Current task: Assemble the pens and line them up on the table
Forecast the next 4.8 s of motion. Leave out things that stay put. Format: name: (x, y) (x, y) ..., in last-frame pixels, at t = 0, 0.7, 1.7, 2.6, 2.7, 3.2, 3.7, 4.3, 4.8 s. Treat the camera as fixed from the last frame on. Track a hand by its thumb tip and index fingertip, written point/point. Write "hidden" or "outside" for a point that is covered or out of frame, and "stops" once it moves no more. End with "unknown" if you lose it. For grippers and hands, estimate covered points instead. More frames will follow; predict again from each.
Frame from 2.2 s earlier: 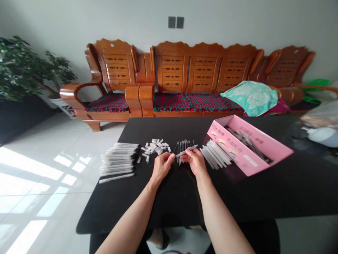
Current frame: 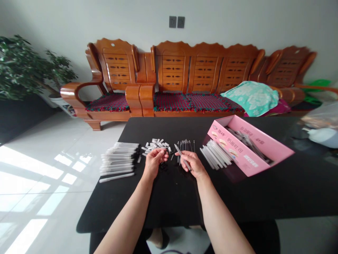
translucent white pen: (183, 157) (185, 155) (186, 154) (183, 156) (182, 156) (174, 158) (174, 158) (176, 160) hidden
small white pen cap: hidden hidden (146, 154) (166, 152) (167, 153) (166, 154) (167, 155) (168, 155) hidden
left hand: (165, 151)/(166, 151) (162, 153)/(163, 153) (147, 156)/(147, 153) (167, 154)/(167, 150) (167, 153)/(167, 149) (164, 150)/(164, 149) (167, 150)/(169, 152) (167, 151)/(169, 151) unknown
right hand: (182, 155)/(177, 155) (185, 152)/(179, 152) (186, 152)/(180, 151) (182, 155)/(177, 153) (182, 155)/(176, 153) (177, 160)/(171, 160) (176, 160)/(171, 161) (180, 157)/(174, 160) (184, 152)/(178, 153)

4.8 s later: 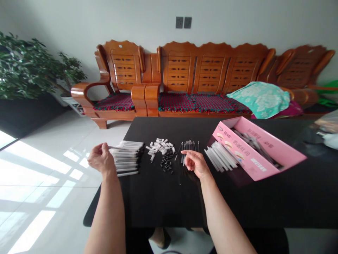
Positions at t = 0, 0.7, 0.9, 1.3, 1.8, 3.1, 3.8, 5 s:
translucent white pen: hidden hidden hidden hidden (198, 154) (205, 149) (190, 154) (203, 150)
thin black ink refill: (179, 150) (179, 150) (179, 150) (179, 150) (178, 146) (177, 158) (182, 159) hidden
right hand: (188, 153)/(182, 153) (192, 150)/(188, 151) (205, 150)/(203, 150) (207, 156)/(208, 159) (200, 149)/(200, 153) (208, 148)/(209, 146) (192, 152)/(192, 152) (200, 149)/(202, 150)

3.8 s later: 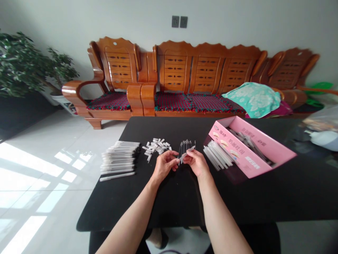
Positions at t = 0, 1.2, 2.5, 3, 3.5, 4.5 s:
translucent white pen: (186, 153) (200, 149) (187, 152) stops
left hand: (178, 158)/(177, 155) (171, 160)/(173, 160) (175, 157)/(174, 158) stops
right hand: (189, 151)/(189, 151) (197, 148)/(198, 149) (188, 152)/(189, 151) stops

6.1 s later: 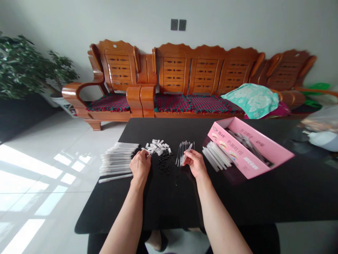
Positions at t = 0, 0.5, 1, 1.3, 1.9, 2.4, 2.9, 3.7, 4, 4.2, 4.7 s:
translucent white pen: (187, 155) (186, 155) (179, 160) (174, 161) (174, 161) (177, 163) (124, 142) (126, 144) hidden hidden hidden
small white pen cap: (148, 155) (157, 151) (162, 153) (166, 154) (168, 156) (169, 156) hidden hidden hidden hidden hidden
left hand: (149, 156)/(148, 157) (158, 154)/(158, 152) (162, 152)/(162, 150) (163, 152)/(163, 151) (167, 152)/(167, 154) (166, 152)/(167, 152) (112, 137)/(112, 138) (114, 142)/(112, 144) (128, 139)/(128, 138) (153, 145)/(155, 143) (174, 162)/(174, 163)
right hand: (186, 152)/(186, 153) (186, 152)/(185, 153) (179, 158)/(173, 159) (176, 162)/(171, 163) (175, 161)/(172, 167) (178, 159)/(172, 164) (183, 154)/(177, 155) (182, 154)/(177, 155) (200, 151)/(199, 151) (206, 157)/(207, 158) (199, 149)/(198, 152)

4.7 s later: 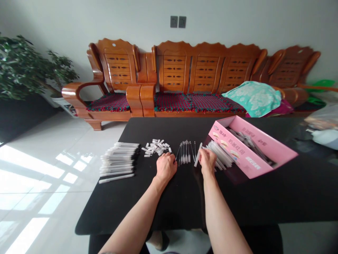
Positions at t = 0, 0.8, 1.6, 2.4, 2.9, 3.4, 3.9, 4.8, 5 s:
translucent white pen barrel: (198, 155) (203, 147) (203, 149) (202, 150) (206, 148) (200, 150) (199, 150) (190, 151) (190, 151)
left hand: (175, 162)/(175, 163) (169, 155)/(169, 155) (173, 157)/(171, 158) (175, 157)/(172, 158) (159, 149)/(158, 149) (161, 153)/(162, 151) (162, 154)/(163, 153) (176, 156)/(176, 155) (176, 156)/(175, 156)
right hand: (200, 148)/(199, 152) (205, 146)/(206, 146) (206, 146)/(206, 146) (203, 147)/(203, 148) (203, 147)/(204, 148) (199, 148)/(199, 148) (198, 148)/(198, 148) (190, 150)/(190, 150) (190, 150)/(191, 150)

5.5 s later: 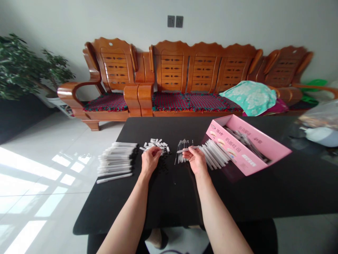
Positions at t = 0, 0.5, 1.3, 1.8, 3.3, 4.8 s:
left hand: (163, 151)/(162, 151) (163, 156)/(163, 157) (173, 157)/(172, 155) (174, 157)/(171, 158) (174, 156)/(172, 156) (174, 156)/(172, 161)

